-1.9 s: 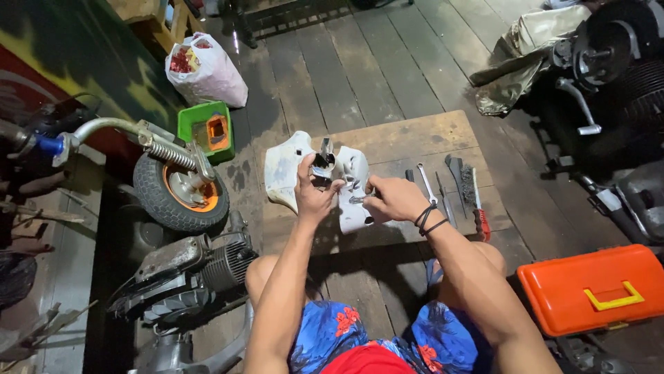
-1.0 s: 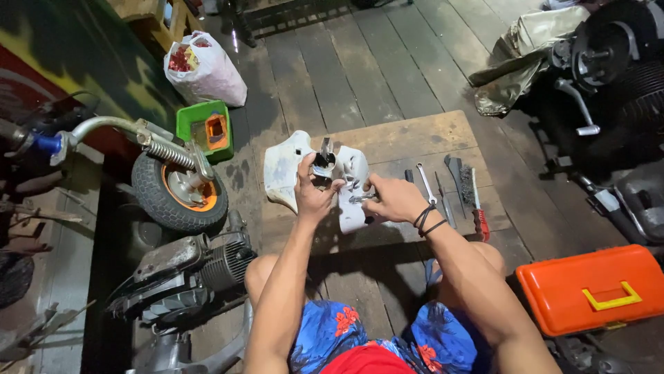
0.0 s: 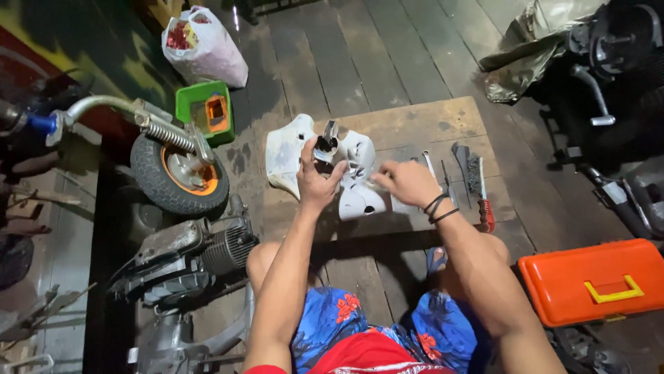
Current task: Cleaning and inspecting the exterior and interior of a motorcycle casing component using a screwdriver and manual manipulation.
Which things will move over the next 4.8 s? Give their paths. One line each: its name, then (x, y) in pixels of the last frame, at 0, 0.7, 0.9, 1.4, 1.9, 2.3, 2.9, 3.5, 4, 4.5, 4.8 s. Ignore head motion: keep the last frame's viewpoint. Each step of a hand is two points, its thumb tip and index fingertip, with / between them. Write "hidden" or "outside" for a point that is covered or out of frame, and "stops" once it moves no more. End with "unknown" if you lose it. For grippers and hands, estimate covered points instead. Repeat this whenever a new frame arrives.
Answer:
small thin metal scraping tool: (371, 182) (367, 176) (363, 170) (364, 173) (360, 171) (364, 172) (408, 150) (430, 173) (436, 200) (432, 207) (432, 207)
left hand: (347, 163)/(313, 138) (331, 153)/(321, 151) (331, 155)/(315, 149) (343, 159)/(327, 153) (352, 163)/(339, 156) (355, 162)/(342, 155) (348, 161)/(336, 158) (344, 158)/(339, 165) (350, 155)/(340, 160) (350, 150)/(339, 159) (349, 154)/(333, 155)
right hand: (377, 176)/(387, 178) (377, 182)/(379, 178) (377, 173)/(380, 171) (376, 175)/(379, 173) (363, 170)/(367, 167) (368, 168)/(374, 167) (412, 158)/(418, 152) (428, 180)/(433, 179) (435, 194)/(436, 196) (428, 192)/(431, 188) (415, 195)/(414, 197)

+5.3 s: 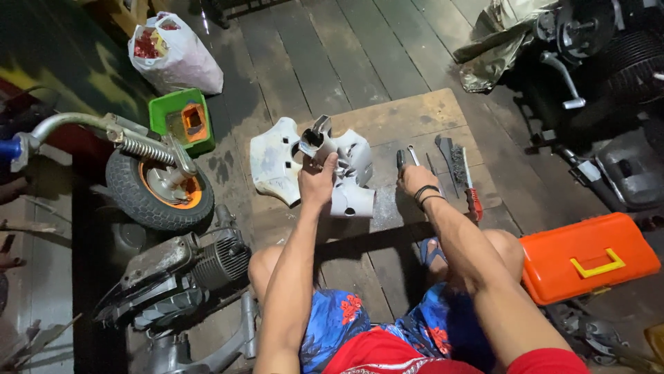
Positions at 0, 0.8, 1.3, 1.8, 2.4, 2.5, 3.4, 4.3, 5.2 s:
black-handled screwdriver: (400, 166) (410, 138) (395, 146) (394, 144) stops
left hand: (339, 153)/(320, 155) (346, 162)/(328, 149) (353, 163)/(341, 166) stops
right hand: (402, 182)/(404, 179) (386, 146)/(385, 145) (372, 154)/(371, 159) (365, 155)/(371, 162) (365, 156)/(370, 162) (364, 157)/(370, 162) (367, 155)/(370, 161) (364, 157)/(367, 160) (370, 154)/(373, 161)

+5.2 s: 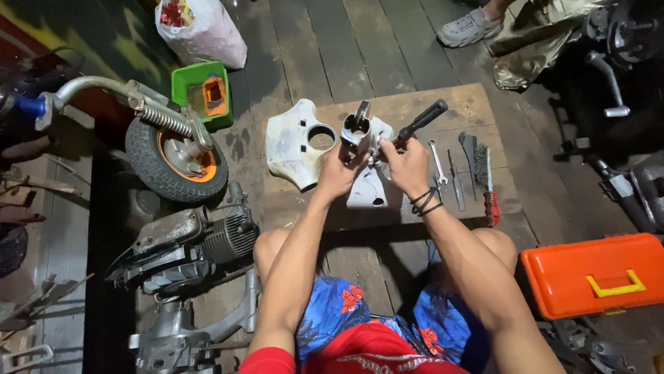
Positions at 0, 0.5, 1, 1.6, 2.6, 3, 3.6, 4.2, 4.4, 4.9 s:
black-handled screwdriver: (412, 129) (408, 129) (412, 132) (415, 144) (413, 146) (412, 144) (417, 140) (409, 141) (402, 140) (406, 135)
left hand: (370, 153)/(359, 151) (369, 156)/(357, 153) (369, 155)/(358, 153) (367, 152)/(355, 151) (367, 152)/(354, 154) (364, 149)/(356, 151) (371, 163)/(350, 166) (371, 165)/(351, 167) (372, 166)/(353, 167) (373, 166)/(355, 162)
right hand: (389, 141)/(391, 149) (383, 143)/(387, 148) (386, 144)/(390, 146) (377, 150)/(380, 154) (377, 149)/(385, 154) (381, 144)/(383, 150) (386, 140)/(388, 152) (379, 141)/(385, 153) (372, 146)/(380, 158) (379, 142)/(382, 157)

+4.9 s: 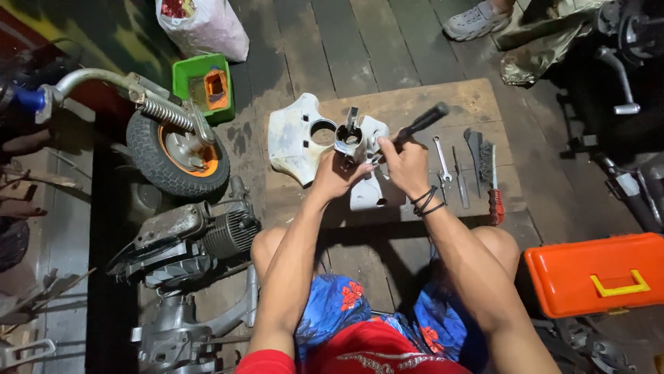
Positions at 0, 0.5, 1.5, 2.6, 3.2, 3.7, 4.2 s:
black-handled screwdriver: (410, 132) (413, 132) (412, 133) (409, 156) (433, 117) (420, 126) (417, 138)
left hand: (376, 163)/(358, 159) (372, 163)/(357, 156) (370, 159)/(352, 157) (364, 146)/(345, 156) (372, 155)/(354, 165) (387, 154)/(370, 155) (384, 154)/(371, 154)
right hand: (382, 138)/(386, 154) (382, 137)/(384, 150) (388, 136)/(389, 144) (393, 136)/(392, 129) (407, 126)/(401, 129) (394, 135)/(395, 140) (389, 137)/(396, 145)

